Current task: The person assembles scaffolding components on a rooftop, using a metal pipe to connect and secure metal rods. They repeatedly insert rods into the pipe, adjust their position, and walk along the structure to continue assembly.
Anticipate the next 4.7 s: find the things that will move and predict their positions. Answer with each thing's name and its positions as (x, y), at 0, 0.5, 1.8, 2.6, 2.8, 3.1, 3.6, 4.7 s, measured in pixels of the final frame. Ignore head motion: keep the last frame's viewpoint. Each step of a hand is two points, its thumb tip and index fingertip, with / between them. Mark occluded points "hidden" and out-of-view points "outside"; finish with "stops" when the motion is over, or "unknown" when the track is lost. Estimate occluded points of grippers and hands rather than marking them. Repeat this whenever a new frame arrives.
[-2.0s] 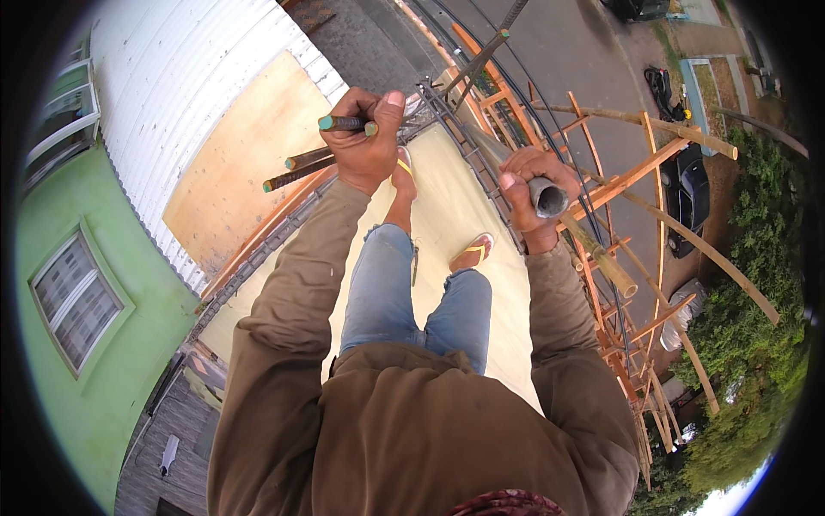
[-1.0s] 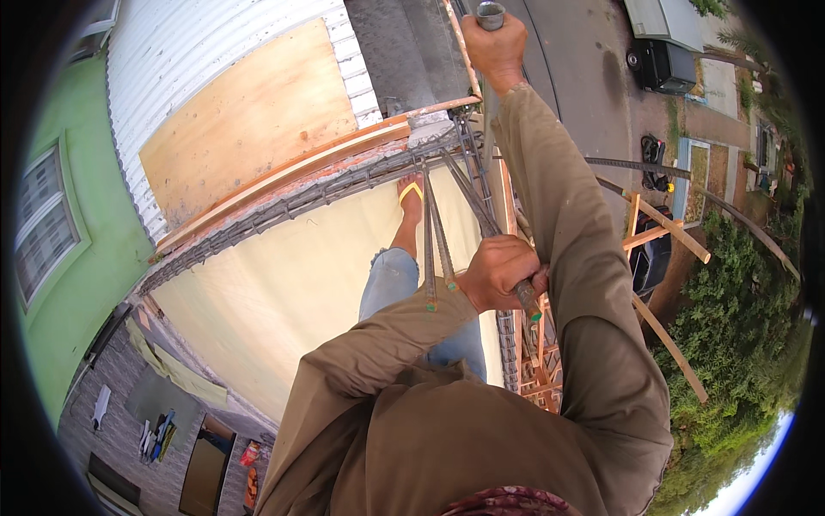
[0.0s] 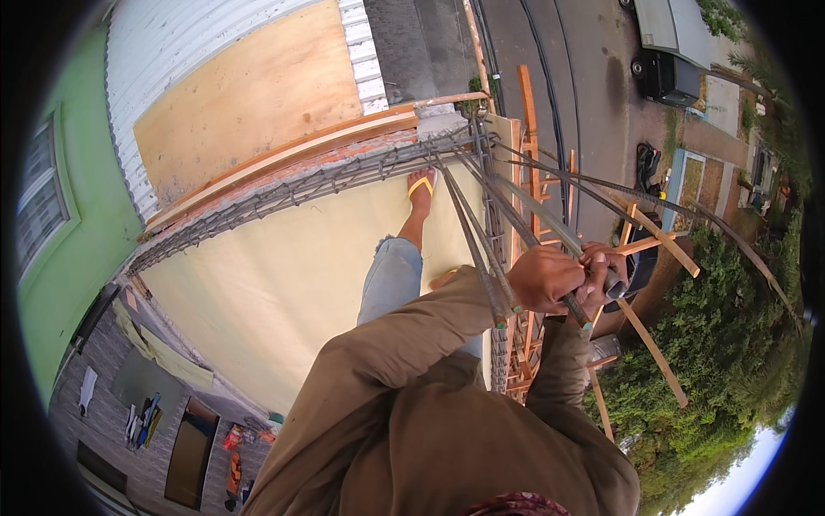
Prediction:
grey metal pipe tool: (561, 232) (585, 256) (494, 340) (515, 433) (511, 407) (494, 423) (449, 428) (423, 426)
left hand: (580, 296)/(570, 286) (576, 290)/(557, 285) (559, 176)/(527, 161) (509, 394)/(521, 386) (493, 413)/(505, 407) (474, 426)/(482, 417) (446, 442)/(453, 440) (421, 485)/(419, 475)
right hand: (601, 255)/(600, 264) (617, 280)/(611, 286) (554, 450)/(544, 452) (522, 474)/(517, 473) (512, 489)/(509, 487) (482, 506)/(493, 495) (455, 413)/(445, 396) (440, 386)/(436, 374)

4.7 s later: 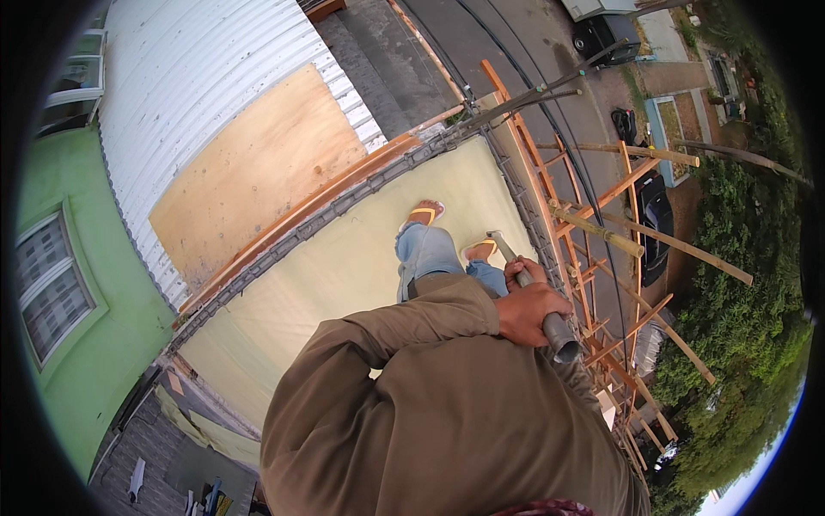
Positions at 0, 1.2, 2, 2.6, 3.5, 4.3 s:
grey metal pipe tool: (531, 289) (464, 202) (420, 154) (406, 107) (411, 130) (414, 120)
left hand: (561, 338)/(554, 324) (473, 248)/(461, 255) (426, 176)/(412, 182) (409, 125)/(397, 124) (417, 145)/(405, 145) (410, 138)/(401, 132)
right hand: (527, 261)/(519, 256) (484, 190)/(472, 190) (551, 146)/(564, 123) (544, 105)/(551, 103) (555, 102)/(564, 108) (550, 106)/(559, 110)

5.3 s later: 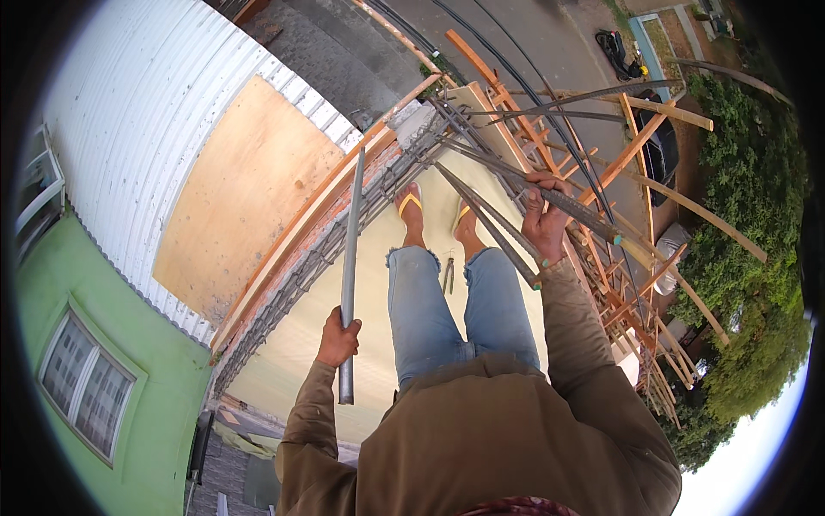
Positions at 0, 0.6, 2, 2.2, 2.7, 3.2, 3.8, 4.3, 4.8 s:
grey metal pipe tool: (351, 264) (417, 319) (543, 276) (548, 263) (532, 231) (563, 216) (554, 206) (558, 220) (569, 218)
left hand: (359, 321)/(352, 314) (398, 386)/(383, 379) (536, 307)/(524, 296) (544, 290)/(528, 276) (530, 245)/(523, 247) (548, 218)/(545, 221) (540, 211)/(538, 214) (551, 219)/(546, 225) (483, 280)/(467, 262)
right hand: (530, 188)/(540, 185) (502, 289)/(511, 276) (546, 288)/(540, 288) (559, 290)/(552, 288) (570, 309)/(586, 287) (561, 256)/(573, 244) (553, 247)/(564, 234) (561, 243)/(570, 237) (563, 241)/(568, 239)

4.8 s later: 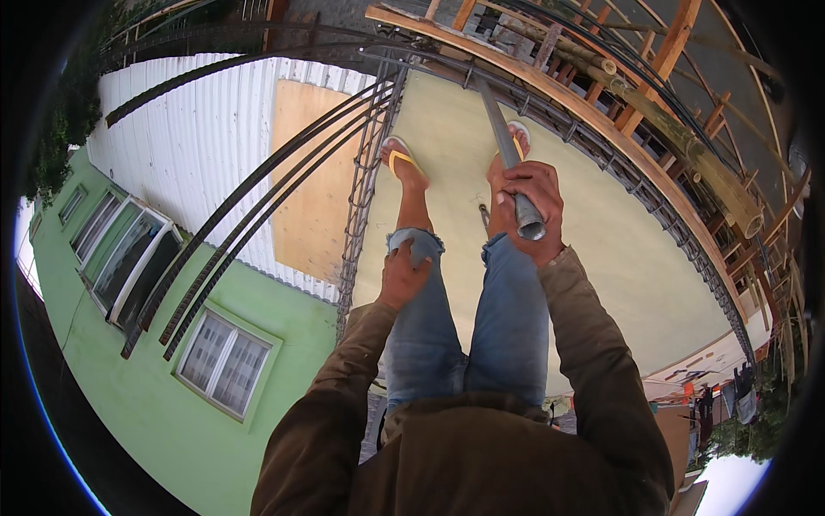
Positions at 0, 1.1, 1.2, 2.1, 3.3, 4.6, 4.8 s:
grey metal pipe tool: (507, 148) (501, 151) (501, 148) (500, 148) (498, 150) (507, 155) (486, 149)
left hand: (428, 260)/(409, 237) (405, 285)/(382, 272) (402, 285)/(381, 272) (396, 283)/(374, 266) (403, 281)/(382, 266) (369, 248)/(359, 234) (278, 230)/(282, 207)
right hand: (503, 197)/(507, 192) (534, 151)/(531, 149) (537, 149)/(532, 145) (528, 144)/(531, 141) (519, 148)/(519, 153) (512, 153)/(514, 158) (487, 160)/(494, 164)

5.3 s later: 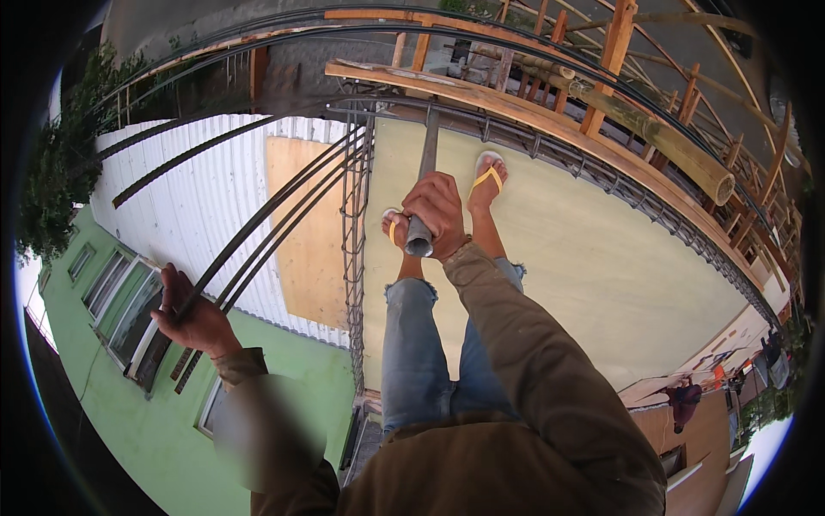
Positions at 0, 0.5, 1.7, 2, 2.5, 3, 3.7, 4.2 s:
grey metal pipe tool: (427, 168) (428, 164) (429, 328) (385, 330) (339, 183) (316, 156) (297, 144) (304, 189)
left hand: (153, 312)/(160, 277) (156, 308)/(180, 311) (173, 278)/(194, 290) (167, 279)/(192, 289) (166, 285)/(191, 297) (167, 283)/(190, 293) (165, 278)/(188, 286) (168, 278)/(187, 285)
right hand: (401, 218)/(410, 214) (400, 219)/(407, 216) outside (422, 479)/(468, 458) (357, 199)/(371, 194) (303, 166)/(321, 168) (300, 142)/(316, 144) (318, 203)/(339, 196)

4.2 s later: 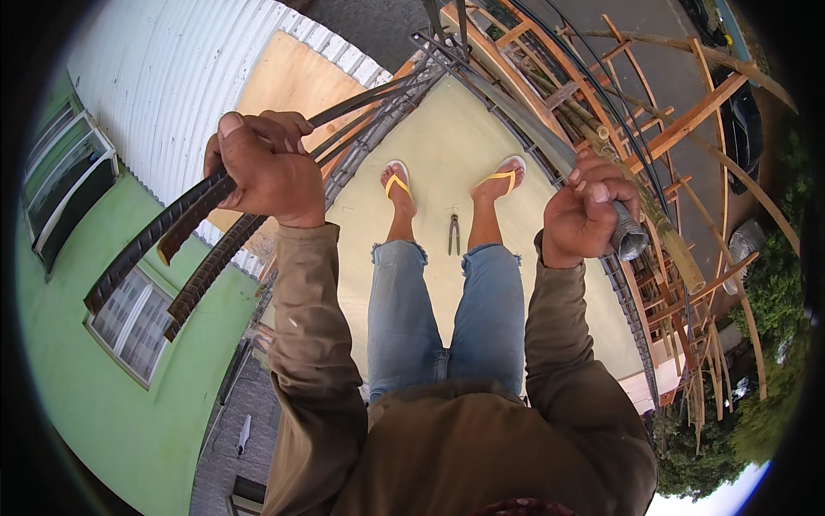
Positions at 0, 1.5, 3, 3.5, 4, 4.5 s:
grey metal pipe tool: (554, 152) (489, 155) (541, 404) (526, 367) (550, 356) (500, 362)
left hand: (231, 121)/(264, 149) (249, 108)/(275, 136) (308, 91)/(327, 125) (337, 285)/(335, 264) (294, 284)/(299, 283) (280, 260)/(285, 253)
right hand: (588, 186)/(598, 191) (480, 169)/(494, 178) (568, 440)/(568, 445) (570, 407)/(568, 404) (575, 370)/(571, 370) (531, 386)/(528, 381)

